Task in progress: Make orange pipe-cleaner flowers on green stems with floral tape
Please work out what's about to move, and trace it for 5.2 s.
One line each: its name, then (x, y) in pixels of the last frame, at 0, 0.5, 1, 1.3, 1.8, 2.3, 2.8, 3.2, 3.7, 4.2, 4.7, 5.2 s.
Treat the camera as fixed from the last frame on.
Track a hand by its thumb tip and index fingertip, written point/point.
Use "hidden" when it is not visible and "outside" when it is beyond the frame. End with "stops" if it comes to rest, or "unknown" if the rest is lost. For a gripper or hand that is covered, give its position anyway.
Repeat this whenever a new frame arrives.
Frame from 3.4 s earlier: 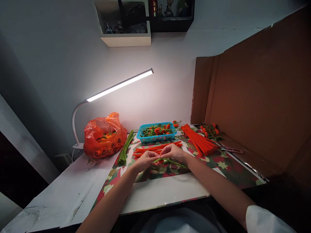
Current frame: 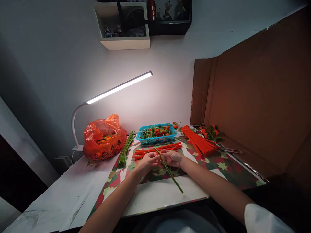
green pipe cleaner: (167, 168) (172, 163) (167, 167) (166, 166) (165, 167) (160, 170) (169, 157) (172, 151) (169, 148) (163, 142) (156, 137) (150, 144)
left hand: (161, 156)/(157, 159) (158, 151)/(160, 153) (160, 153)/(160, 155) (160, 151)/(159, 153) (161, 153)/(159, 152) (161, 155)/(161, 153) (160, 152)/(159, 154) (159, 150)/(158, 153) stops

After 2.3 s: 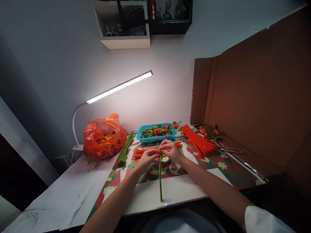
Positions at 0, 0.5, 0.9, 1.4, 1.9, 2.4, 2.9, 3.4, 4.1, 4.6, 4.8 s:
green pipe cleaner: (160, 170) (169, 157) (172, 151) (169, 147) (163, 141) (157, 137) (150, 143) (147, 144) (145, 146) (148, 148) (148, 147)
left hand: (161, 155)/(161, 153) (160, 151)/(159, 153) (159, 149)/(158, 152) (159, 149)/(158, 152) (158, 149)/(157, 150) (157, 149)/(158, 149) (158, 149)/(159, 150) (157, 147)/(158, 149) (157, 148)/(157, 147) stops
right hand: (158, 150)/(158, 152) (161, 148)/(159, 146) (158, 150)/(159, 153) (157, 151)/(159, 153) (157, 150)/(160, 149) (158, 149)/(156, 148) (160, 150)/(156, 151) (161, 149)/(157, 149) (158, 146)/(161, 148) (159, 147)/(161, 145) (158, 149)/(157, 148)

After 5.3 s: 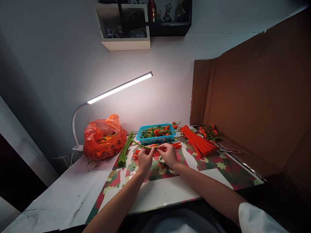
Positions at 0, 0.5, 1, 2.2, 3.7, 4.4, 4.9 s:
green pipe cleaner: (147, 148) (147, 147) (147, 148) (147, 149) (148, 145) (157, 155) (167, 147)
left hand: (156, 147)/(155, 146) (155, 147)/(155, 149) (154, 147)/(154, 148) (156, 147)/(158, 147) (157, 149)/(158, 151) (158, 151)/(161, 153) (157, 150)/(158, 149)
right hand: (156, 148)/(157, 149) (157, 149)/(156, 150) (157, 149)/(155, 151) (157, 147)/(158, 150) (155, 154)/(158, 159) (159, 147)/(159, 149) (160, 148)/(162, 151)

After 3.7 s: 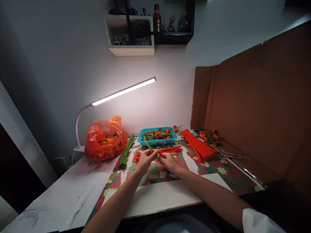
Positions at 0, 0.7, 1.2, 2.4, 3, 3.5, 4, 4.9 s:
green pipe cleaner: (150, 148) (158, 158) (168, 150) (161, 146) (160, 145) (154, 148) (152, 149) (151, 147)
right hand: (156, 157)/(159, 162) (161, 150)/(160, 152) (162, 150)/(163, 154) (160, 154)/(155, 153) (159, 153)/(159, 153) stops

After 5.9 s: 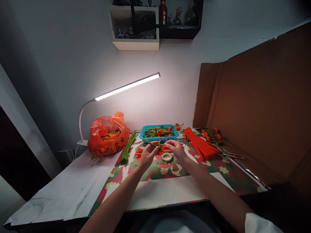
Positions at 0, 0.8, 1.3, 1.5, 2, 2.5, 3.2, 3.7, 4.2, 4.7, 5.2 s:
green pipe cleaner: (154, 144) (165, 145) (164, 144) (164, 144) (163, 144) (159, 147) (158, 148) (158, 147) (158, 147) (161, 148) (156, 146)
left hand: (159, 147)/(160, 144) (159, 148)/(157, 144) (159, 147)/(157, 146) (159, 147)/(156, 145) (159, 147)/(156, 145) (159, 148)/(157, 147) (160, 146)/(156, 149) (159, 147)/(156, 150) (160, 147)/(156, 150) (161, 151)/(159, 153) (157, 145)/(155, 148)
right hand: (163, 144)/(163, 145) (164, 146)/(163, 148) (162, 147)/(163, 149) (162, 148)/(162, 147) (162, 148)/(162, 147) (163, 150)/(160, 152) (163, 150)/(159, 152) (161, 146)/(163, 146) (161, 151)/(159, 152) (158, 146)/(159, 152) (160, 149)/(159, 149)

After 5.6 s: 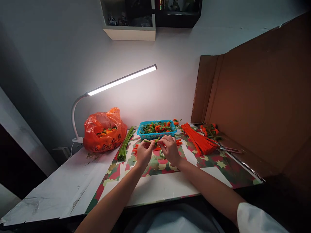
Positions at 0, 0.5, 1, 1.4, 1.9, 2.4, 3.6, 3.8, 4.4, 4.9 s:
left hand: (155, 141)/(153, 144) (156, 142)/(154, 145) (157, 142)/(154, 145) (156, 143)/(152, 147) (157, 144)/(159, 146) (157, 144)/(154, 141) (158, 144)/(158, 143) (159, 145)/(158, 147) (159, 145)/(159, 147) (160, 146)/(160, 146)

